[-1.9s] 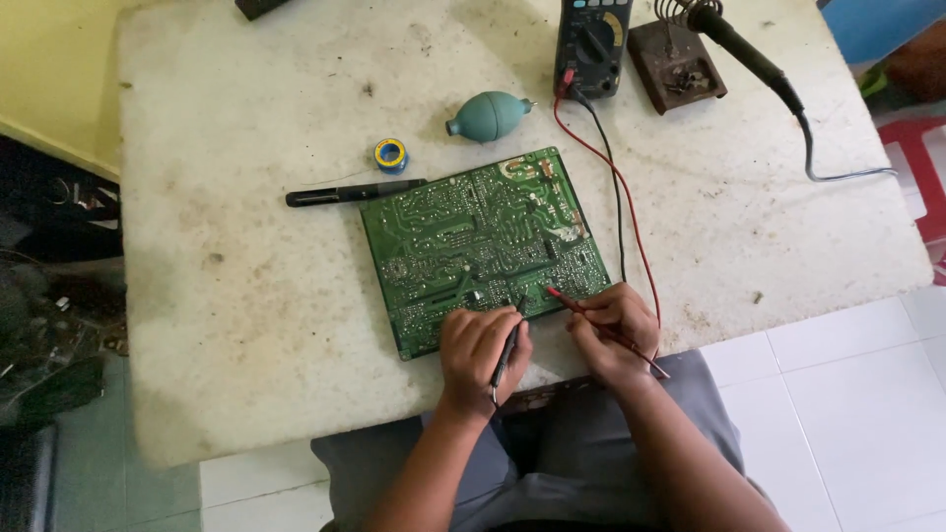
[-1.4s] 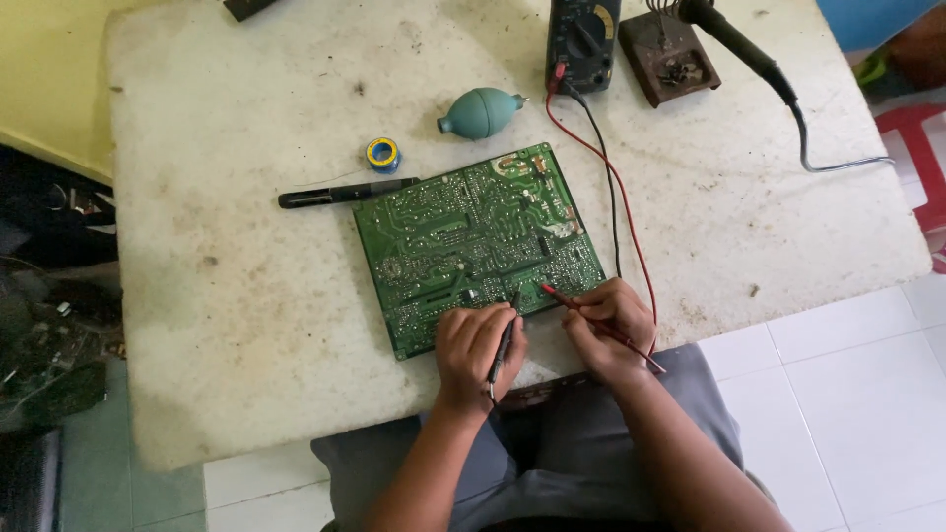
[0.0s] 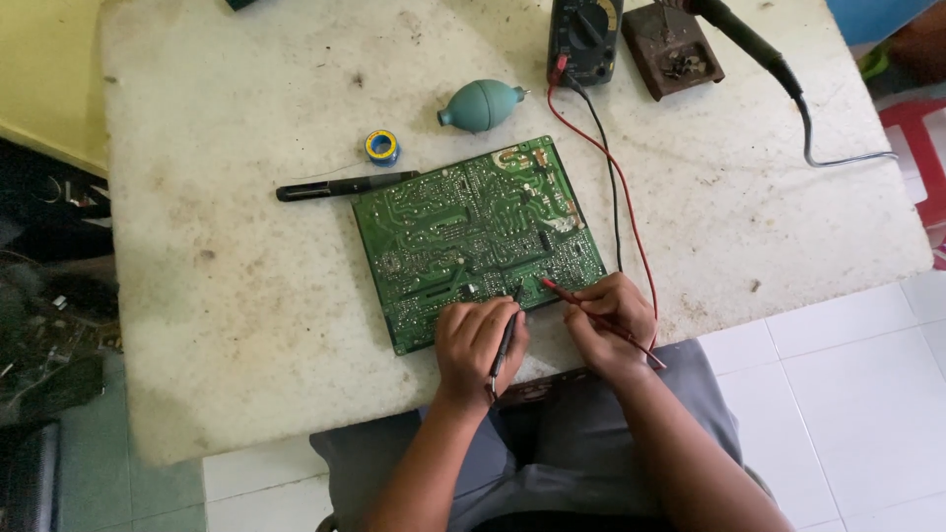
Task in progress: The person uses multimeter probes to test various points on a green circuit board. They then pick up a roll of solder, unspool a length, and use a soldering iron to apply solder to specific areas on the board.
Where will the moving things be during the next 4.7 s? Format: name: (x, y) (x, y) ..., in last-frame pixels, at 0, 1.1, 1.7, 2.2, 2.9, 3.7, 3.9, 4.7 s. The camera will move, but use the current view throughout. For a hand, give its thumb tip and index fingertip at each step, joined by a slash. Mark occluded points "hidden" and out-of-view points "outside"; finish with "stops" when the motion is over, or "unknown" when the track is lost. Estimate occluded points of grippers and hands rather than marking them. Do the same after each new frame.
red multimeter probe: (579, 304) (584, 305) (573, 326) stops
right hand: (568, 301)/(587, 311) (572, 303)/(590, 315) (563, 326)/(578, 336) stops

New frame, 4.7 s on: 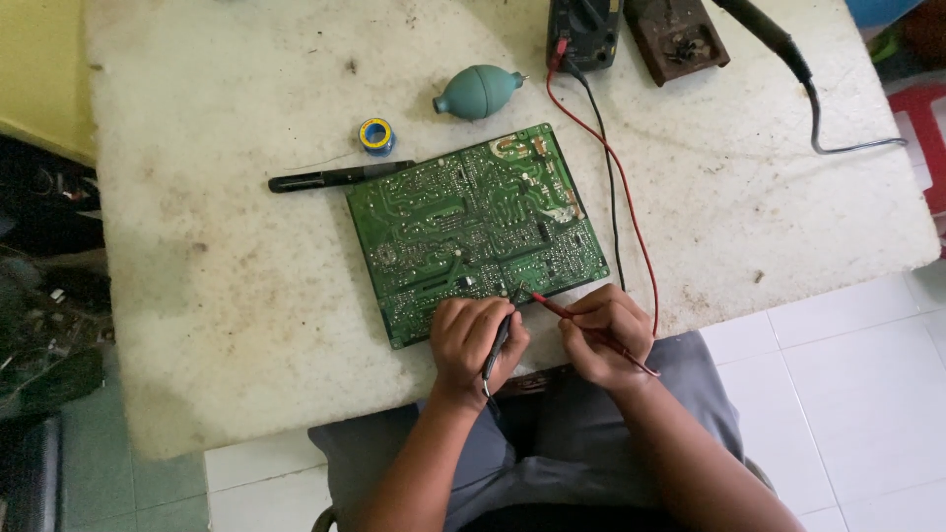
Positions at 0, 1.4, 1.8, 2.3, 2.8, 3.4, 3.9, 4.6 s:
right hand: (562, 318)/(576, 324) (578, 323)/(593, 333) (578, 323)/(593, 333) (577, 323)/(591, 332) (576, 323)/(593, 332) (576, 325)/(592, 332) (576, 322)/(592, 331) (576, 308)/(591, 318)

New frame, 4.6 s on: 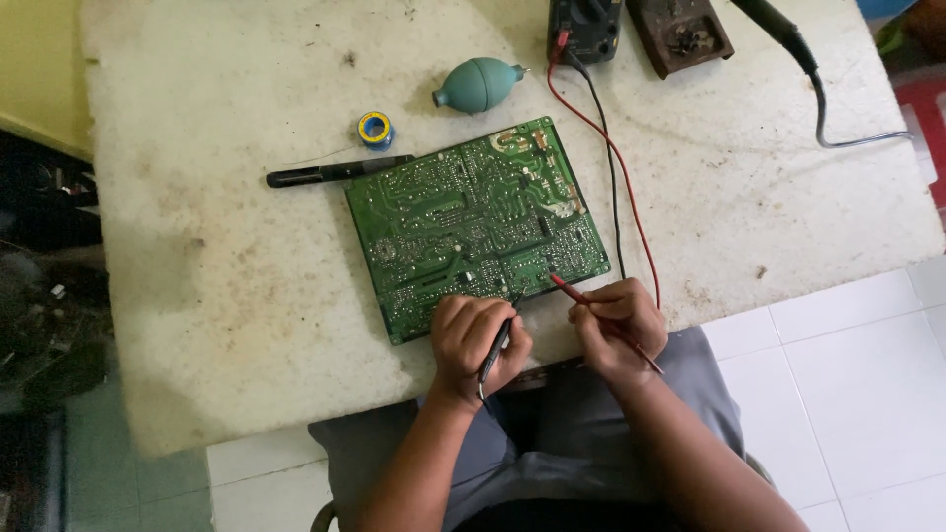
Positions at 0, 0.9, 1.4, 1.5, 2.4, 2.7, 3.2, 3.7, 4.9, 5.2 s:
black multimeter probe: (497, 343) (498, 341) (497, 341) (497, 342) (482, 316) (491, 331) stops
red multimeter probe: (585, 303) (582, 296) (582, 296) (581, 296) (581, 298) (581, 297) (581, 298) (580, 298) (561, 301) (562, 301)
left hand: (516, 317)/(516, 313) (517, 318)/(516, 314) (516, 317)/(516, 315) (516, 316)/(516, 314) (496, 295)/(493, 287) (508, 306)/(502, 298) stops
right hand: (577, 305)/(591, 314) (574, 296)/(587, 305) (574, 295)/(588, 306) (574, 296)/(588, 307) (576, 299)/(588, 308) (576, 297)/(589, 306) (576, 297)/(587, 306) (575, 297)/(586, 305) (553, 301)/(568, 311) (556, 300)/(568, 311)

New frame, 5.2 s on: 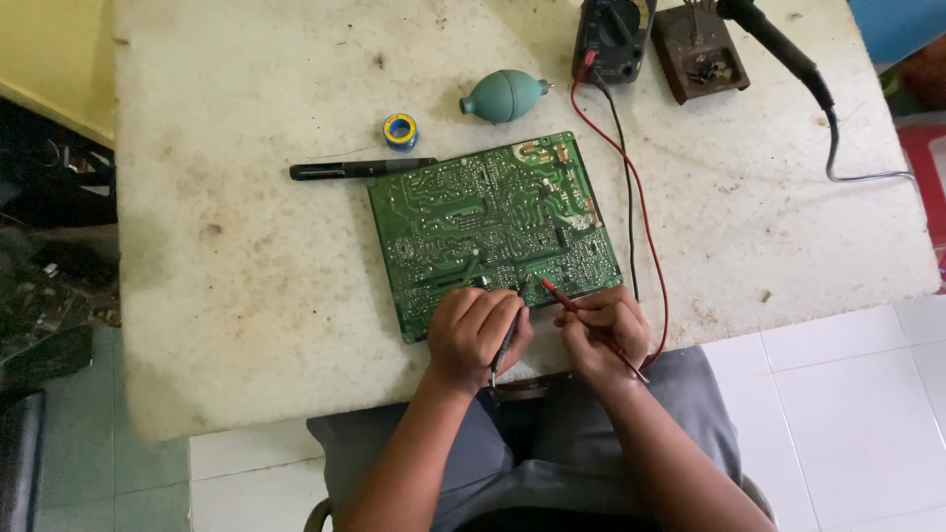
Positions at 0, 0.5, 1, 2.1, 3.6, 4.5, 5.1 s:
black multimeter probe: (508, 334) (509, 333) (509, 333) (487, 341) (485, 341) (482, 352) (482, 356)
left hand: (525, 307)/(523, 301) (525, 309)/(522, 301) (526, 309)/(522, 301) (503, 319)/(504, 310) (502, 313)/(501, 309) (502, 324)/(500, 322) (502, 329)/(501, 327)

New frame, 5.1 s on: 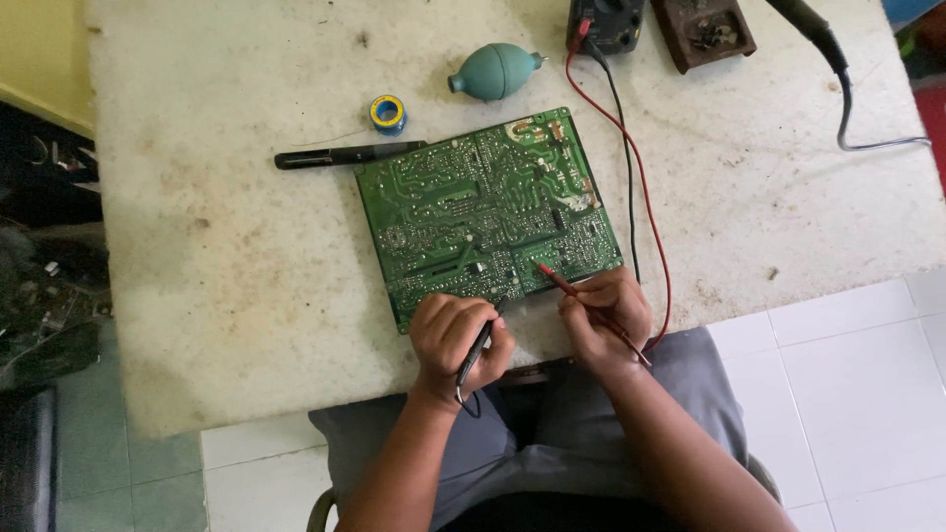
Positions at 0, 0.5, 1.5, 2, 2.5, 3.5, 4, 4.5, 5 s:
black multimeter probe: (477, 346) (478, 342) (479, 342) (480, 342) (355, 337) (356, 276) (355, 262) stops
red multimeter probe: (572, 293) (572, 292) (572, 291) (574, 295) (662, 249) (638, 166) (637, 165) (633, 160) (652, 159)
blue and yellow solder spool: (387, 114) (387, 114) (387, 114) (387, 114) (387, 114) (387, 114) (387, 114) (391, 112) (412, 134)
left hand: (497, 317)/(496, 315) (497, 314)/(497, 311) (497, 313)/(497, 311) (499, 315)/(496, 311) (366, 299)/(364, 301) (364, 255)/(358, 258) (315, 163)/(307, 143) (394, 124)/(392, 106) (434, 151)/(402, 122)
right hand: (570, 293)/(584, 302) (570, 293)/(585, 300) (569, 293)/(582, 300) (568, 295)/(584, 303) (652, 259)/(676, 269) (627, 172)/(633, 161) (620, 170)/(636, 153) (618, 165)/(628, 154) (633, 204)/(654, 167)

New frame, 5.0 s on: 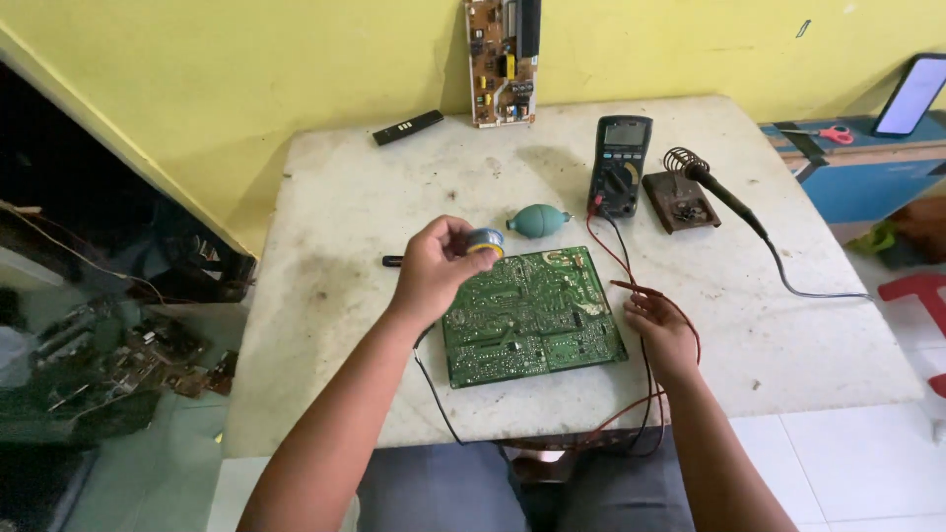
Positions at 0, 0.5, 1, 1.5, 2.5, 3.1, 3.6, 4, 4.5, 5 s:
blue and yellow solder spool: (485, 244) (542, 384) (531, 417) (549, 420) (550, 461) (555, 458) (515, 452) (503, 448) (478, 443) (453, 452)
left hand: (496, 254)/(478, 239) (557, 406)/(536, 380) (541, 421)/(524, 413) (553, 431)/(544, 409) (546, 450)/(554, 433) (548, 450)/(552, 432) (506, 432)/(530, 434) (532, 438)/(531, 445) (495, 420)/(495, 429) (478, 447)/(470, 450)
right hand: (624, 317)/(639, 295) (569, 387)/(561, 368) (558, 456)/(555, 441) (560, 441)/(567, 420) (562, 463)/(558, 437) (564, 466)/(558, 433) (570, 451)/(571, 448) (589, 445)/(591, 445) (719, 302)/(717, 290) (712, 200)/(715, 199)

